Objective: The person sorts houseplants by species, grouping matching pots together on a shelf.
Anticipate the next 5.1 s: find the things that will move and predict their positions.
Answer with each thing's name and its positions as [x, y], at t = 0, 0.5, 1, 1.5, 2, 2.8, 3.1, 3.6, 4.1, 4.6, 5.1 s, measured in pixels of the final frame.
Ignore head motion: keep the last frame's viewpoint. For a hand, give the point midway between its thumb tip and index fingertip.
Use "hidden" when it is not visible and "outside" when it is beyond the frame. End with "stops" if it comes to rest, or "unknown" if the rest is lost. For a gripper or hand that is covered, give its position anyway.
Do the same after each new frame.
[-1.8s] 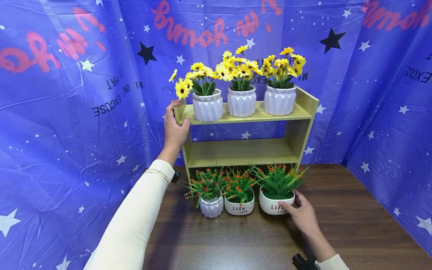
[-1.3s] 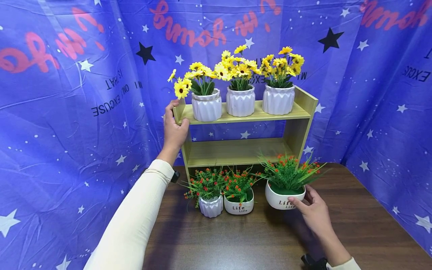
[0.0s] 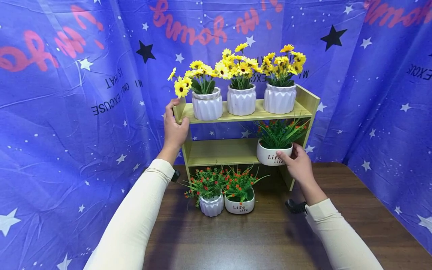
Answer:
white Life pot with orange-flowered plant: [239, 196] [239, 196] [239, 196] [239, 196] [239, 196] [239, 196] [239, 195] [240, 195] [244, 191] [250, 176] [247, 155]
right hand: [285, 147] [283, 141] [281, 138] [285, 149] [281, 177] [253, 196] [250, 197] [247, 196] [253, 191] [262, 176] [257, 158]

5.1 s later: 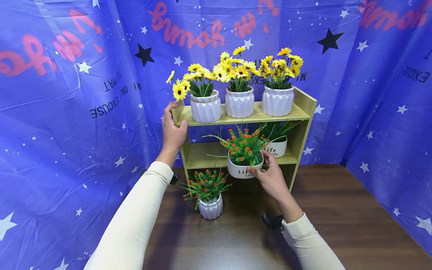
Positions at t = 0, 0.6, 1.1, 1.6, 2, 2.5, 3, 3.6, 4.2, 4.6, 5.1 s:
white Life pot with orange-flowered plant: [245, 157] [238, 150] [236, 146] stops
right hand: [255, 160] [245, 151] [245, 142] [245, 141] [248, 146] [245, 170] [227, 194] [215, 203] [212, 202] stops

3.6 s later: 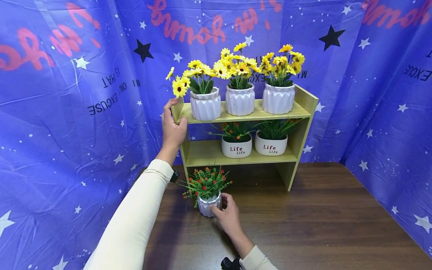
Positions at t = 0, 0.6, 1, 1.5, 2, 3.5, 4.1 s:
ribbed white pot with orange-flowered plant: [209, 197] [210, 196] [210, 196] [210, 196] [210, 197] [208, 151] [203, 145]
right hand: [215, 201] [211, 200] [211, 199] [211, 199] [212, 200] [210, 152] [205, 144]

